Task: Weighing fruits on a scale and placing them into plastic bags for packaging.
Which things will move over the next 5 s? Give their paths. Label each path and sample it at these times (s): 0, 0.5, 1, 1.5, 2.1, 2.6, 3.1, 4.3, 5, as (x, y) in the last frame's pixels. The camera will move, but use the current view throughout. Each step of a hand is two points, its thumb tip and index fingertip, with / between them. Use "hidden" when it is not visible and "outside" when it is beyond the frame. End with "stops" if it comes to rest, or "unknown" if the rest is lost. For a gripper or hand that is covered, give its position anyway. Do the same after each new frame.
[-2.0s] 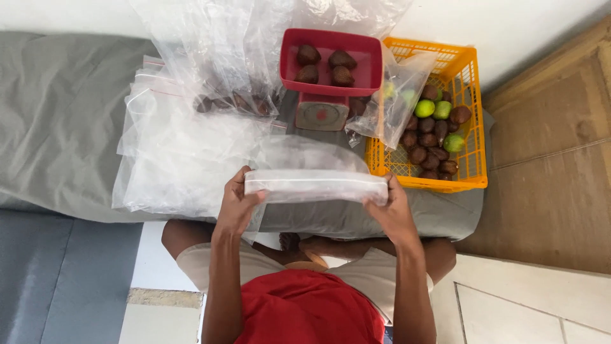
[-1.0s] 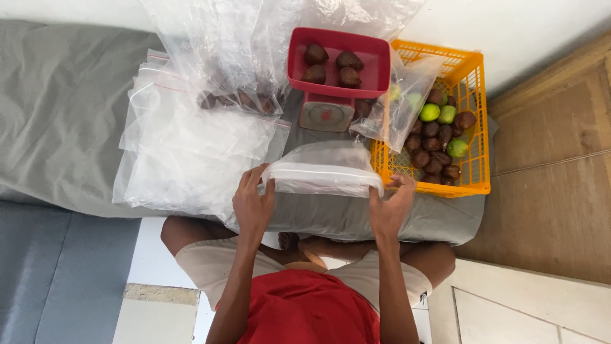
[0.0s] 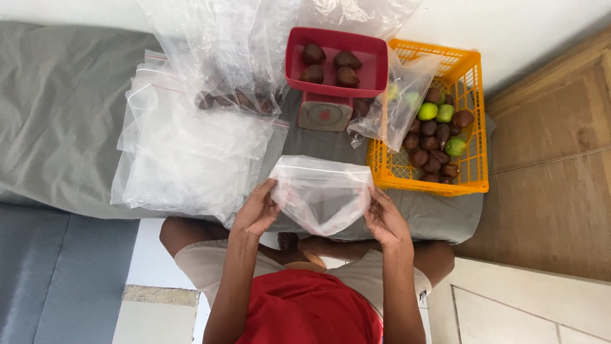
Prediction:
clear plastic zip bag: (322, 191) (320, 190) (313, 184) (325, 170) (318, 172) (320, 172) (318, 187) (307, 205) (323, 186)
left hand: (275, 180)/(281, 183) (262, 177)/(267, 177) (276, 200)/(265, 190) (284, 177)/(266, 158) (268, 179)/(261, 162) (279, 179)/(283, 171) (269, 177)/(279, 178) (251, 202)/(243, 200) (265, 181)/(256, 168)
right hand: (372, 190)/(369, 186) (381, 196)/(376, 195) (355, 211)/(361, 198) (372, 176)/(386, 170) (369, 185)/(373, 175) (368, 184)/(368, 174) (370, 191)/(360, 189) (373, 183)/(361, 175) (388, 178)/(393, 179)

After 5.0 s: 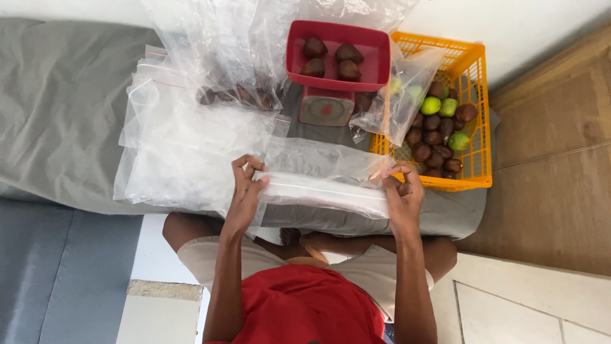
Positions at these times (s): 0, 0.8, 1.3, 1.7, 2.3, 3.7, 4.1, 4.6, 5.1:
clear plastic zip bag: (323, 182) (323, 176) (324, 165) (324, 161) (324, 159) (324, 199) (309, 195) (328, 181) (324, 180)
left hand: (264, 177)/(255, 163) (285, 203)/(270, 146) (268, 174)/(266, 155) (267, 175)/(263, 158) (271, 171)/(275, 161) (260, 181)/(261, 194) (260, 181)/(246, 200) (273, 175)/(272, 163) (272, 179)/(273, 156)
right hand: (388, 172)/(393, 173) (368, 197)/(375, 154) (374, 177)/(382, 162) (380, 179)/(386, 164) (379, 174)/(381, 165) (395, 196)/(389, 204) (356, 199)/(354, 177) (378, 185)/(385, 157) (375, 186)/(381, 157)

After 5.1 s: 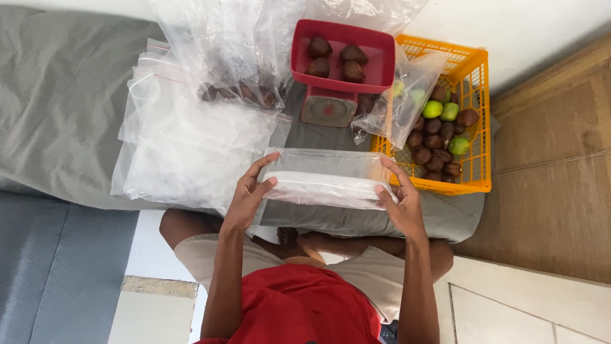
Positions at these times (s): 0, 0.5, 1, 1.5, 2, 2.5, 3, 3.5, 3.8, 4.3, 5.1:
clear plastic zip bag: (327, 181) (325, 181) (323, 176) (326, 178) (335, 186) (321, 181) (329, 174) (342, 181) (340, 183) (334, 178) (332, 184)
brown snake fruit: (318, 68) (318, 68) (318, 68) (318, 68) (318, 68) (318, 68) (318, 68) (318, 68) (315, 67) (322, 86) (304, 178)
left hand: (275, 178)/(276, 155) (290, 199)/(281, 155) (282, 182)/(270, 156) (278, 182)/(262, 155) (286, 184)/(296, 180) (283, 184)/(290, 158) (295, 179)/(297, 157) (310, 195)/(304, 163) (308, 196)/(305, 164) (301, 193)/(297, 163) (303, 196)/(302, 163)
right hand: (377, 188)/(384, 159) (369, 193)/(378, 155) (368, 172)/(370, 160) (375, 173)/(388, 156) (379, 174)/(385, 162) (358, 198)/(354, 184) (361, 160)/(362, 155) (328, 69)/(330, 52) (326, 73)/(323, 57) (325, 102)/(335, 77) (307, 186)/(305, 173)

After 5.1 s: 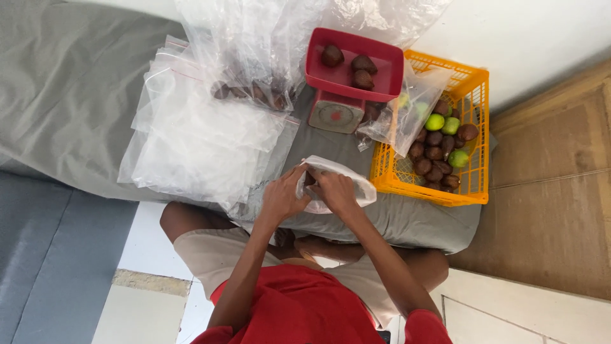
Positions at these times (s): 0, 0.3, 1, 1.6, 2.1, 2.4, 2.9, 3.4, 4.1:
clear plastic zip bag: (337, 185) (333, 175) (333, 179) (334, 179) (329, 175) stops
brown snake fruit: (363, 80) (363, 80) (363, 75) (367, 62) (326, 168) (325, 169) (315, 170) stops
right hand: (312, 186)/(310, 174) (318, 177)/(321, 172) (355, 81)/(374, 69) (359, 65)/(374, 65) (323, 174)/(334, 168) (322, 174)/(336, 170) (330, 155)/(330, 151) (337, 62)/(339, 55) (331, 70)/(338, 53)

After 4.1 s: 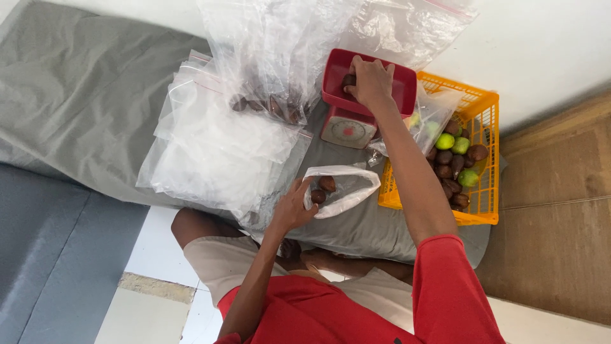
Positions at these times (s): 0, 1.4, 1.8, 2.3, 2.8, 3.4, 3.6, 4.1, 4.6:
brown snake fruit: (354, 69) (343, 184) stops
brown snake fruit: (378, 85) (378, 85) (378, 85) (378, 85) (377, 83) (387, 72) (376, 86) (347, 181) (352, 172)
right hand: (346, 89)/(353, 73) (340, 184)/(350, 180) (344, 187)/(352, 188) (385, 115)/(390, 118) (371, 94)/(379, 70) (375, 77)/(389, 64) (366, 96)/(378, 79) (347, 193)/(345, 174) (355, 183)/(350, 172)

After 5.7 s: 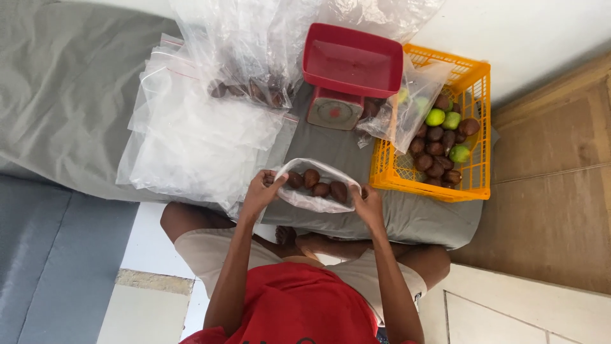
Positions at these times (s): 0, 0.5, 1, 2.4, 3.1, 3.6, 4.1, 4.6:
brown snake fruit: (338, 191) (333, 193) (332, 194) hidden (336, 195) (331, 203) hidden hidden
left hand: (287, 176)/(278, 177) (284, 181)/(281, 177) (291, 186)/(282, 185) (262, 176)/(266, 181) (274, 164)/(282, 171) (288, 181)/(285, 179) (275, 188)/(272, 184) (266, 174)/(266, 162)
right hand: (353, 186)/(354, 192) (353, 203)/(352, 192) (347, 197)/(352, 199) (379, 199)/(380, 194) (351, 209)/(352, 196) (342, 222)/(351, 220) (371, 205)/(377, 208) (387, 196)/(390, 188)

